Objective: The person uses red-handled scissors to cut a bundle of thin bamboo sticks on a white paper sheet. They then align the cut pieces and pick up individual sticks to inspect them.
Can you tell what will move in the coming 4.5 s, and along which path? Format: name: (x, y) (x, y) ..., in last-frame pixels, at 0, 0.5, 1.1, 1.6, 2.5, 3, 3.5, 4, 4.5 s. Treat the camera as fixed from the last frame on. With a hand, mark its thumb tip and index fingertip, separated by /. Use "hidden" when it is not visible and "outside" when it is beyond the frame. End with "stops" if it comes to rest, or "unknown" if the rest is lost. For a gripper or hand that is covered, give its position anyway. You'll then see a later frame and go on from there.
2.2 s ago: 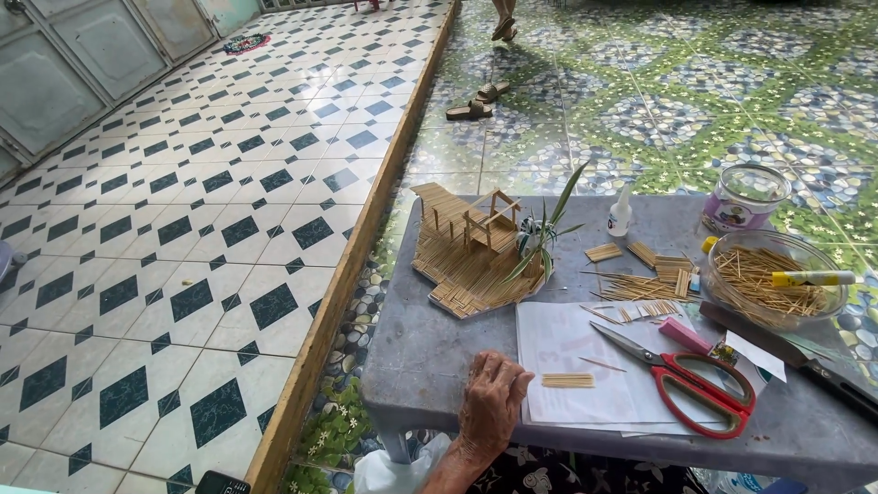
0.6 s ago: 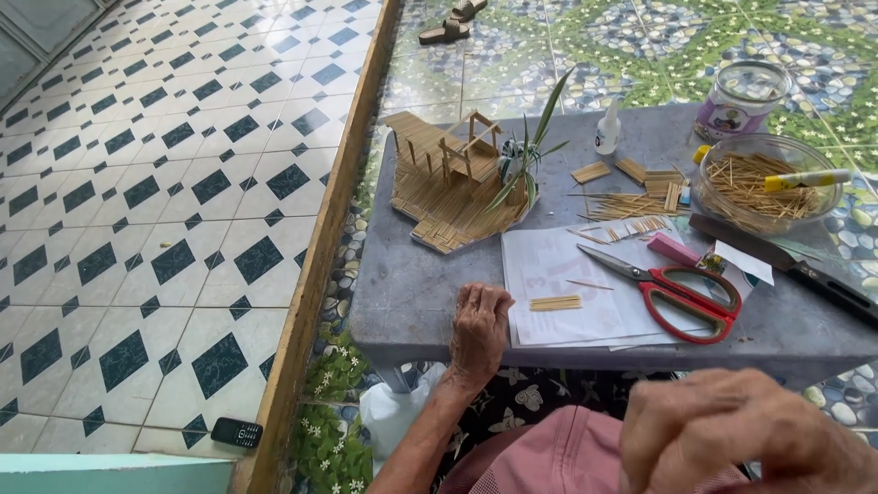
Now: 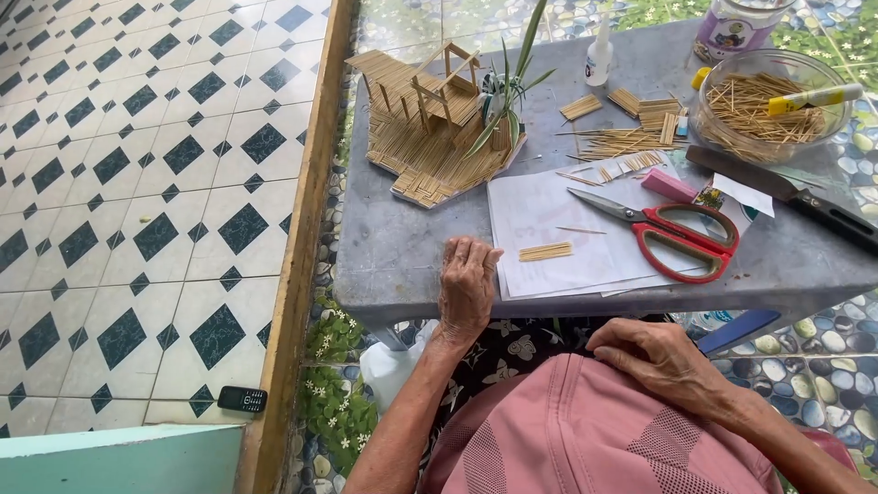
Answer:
left hand: (498, 249)/(491, 257) (504, 250)/(495, 256) (511, 249)/(501, 258) (507, 248)/(504, 250) (508, 249)/(503, 248) (501, 250)/(497, 249) (497, 250)/(495, 249) (503, 249)/(501, 247) (507, 248)/(506, 240)
right hand: (600, 349)/(592, 350) (590, 349)/(580, 356) (585, 349)/(586, 351) (591, 349)/(592, 350) (606, 345)/(602, 351) (545, 156)/(550, 154) (536, 158)/(545, 158) (582, 123)/(594, 123) outside

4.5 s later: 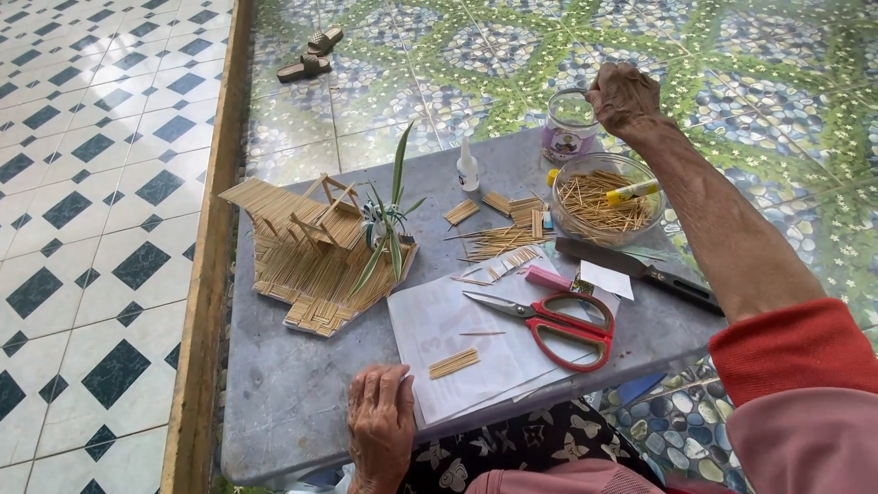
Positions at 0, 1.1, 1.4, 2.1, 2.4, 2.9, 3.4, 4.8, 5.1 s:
right hand: (593, 97)/(598, 95) (600, 212)/(603, 209) (659, 292)/(659, 292) (649, 322)/(650, 324) (678, 306)/(681, 302) (671, 297)/(677, 276) (692, 268)/(673, 264) (750, 242)/(749, 242) (698, 278)/(705, 280)

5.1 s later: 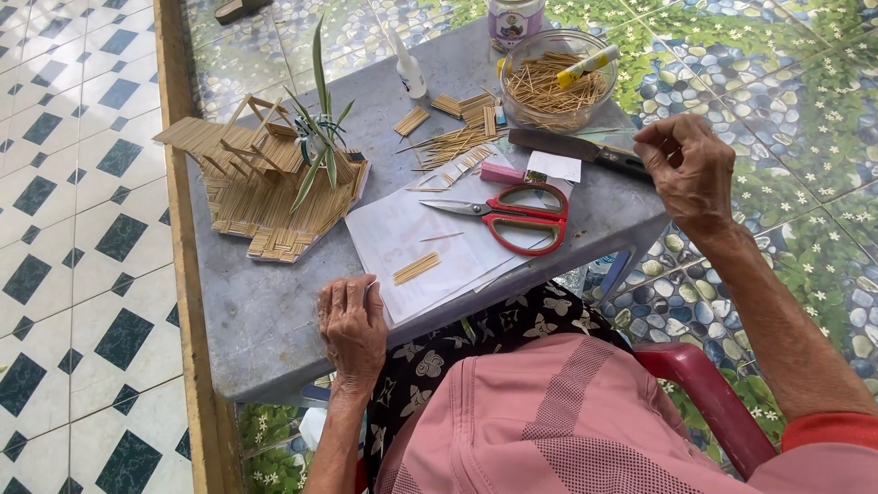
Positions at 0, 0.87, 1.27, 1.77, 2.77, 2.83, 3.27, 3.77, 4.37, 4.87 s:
right hand: (638, 143)/(644, 142) (569, 195)/(573, 192) (568, 195)/(569, 194) (561, 200)/(566, 199) stops

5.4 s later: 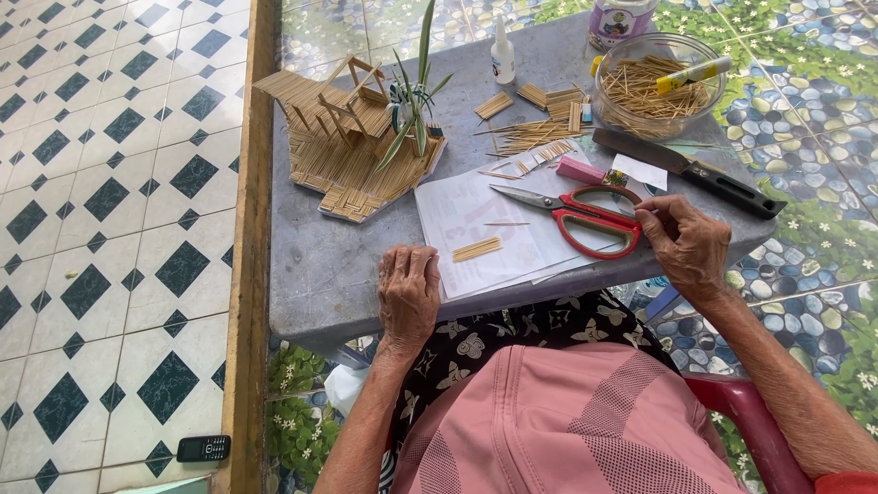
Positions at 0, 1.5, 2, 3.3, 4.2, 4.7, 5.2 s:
left hand: (433, 254)/(433, 255) (430, 255)/(428, 256) (430, 256)/(428, 257) (423, 261)/(420, 260) (418, 265)/(418, 265) stops
right hand: (639, 212)/(643, 208) (639, 211)/(642, 210) (639, 211)/(642, 210) (641, 210)/(642, 207) (641, 213)/(640, 206) (676, 194)/(664, 192) (653, 206)/(645, 196)

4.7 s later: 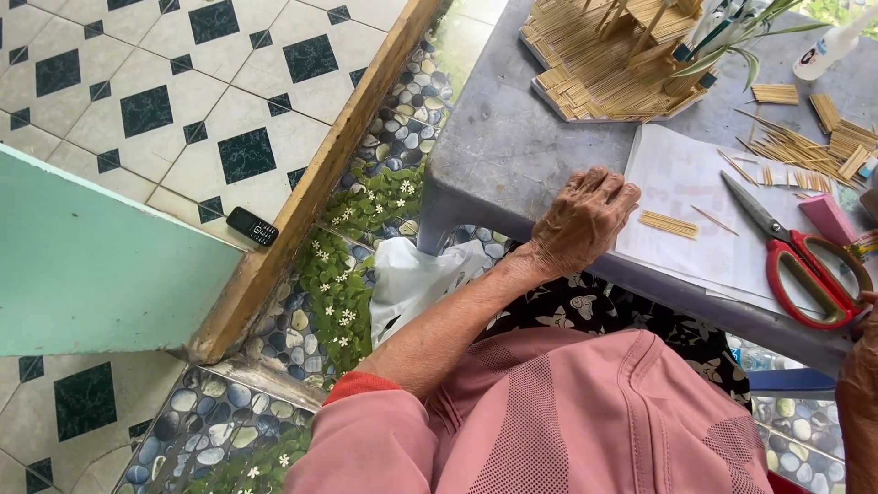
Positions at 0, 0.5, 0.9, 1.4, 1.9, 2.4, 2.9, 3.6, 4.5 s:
left hand: (618, 200)/(627, 195) (621, 200)/(629, 194) (620, 202)/(627, 197) (627, 198)/(625, 197) (634, 199)/(633, 192) (645, 198)/(641, 193) (654, 195)/(648, 193) stops
right hand: (876, 306)/(858, 295) outside/(877, 289) outside outside/(877, 285) outside/(870, 290) outside outside outside outside

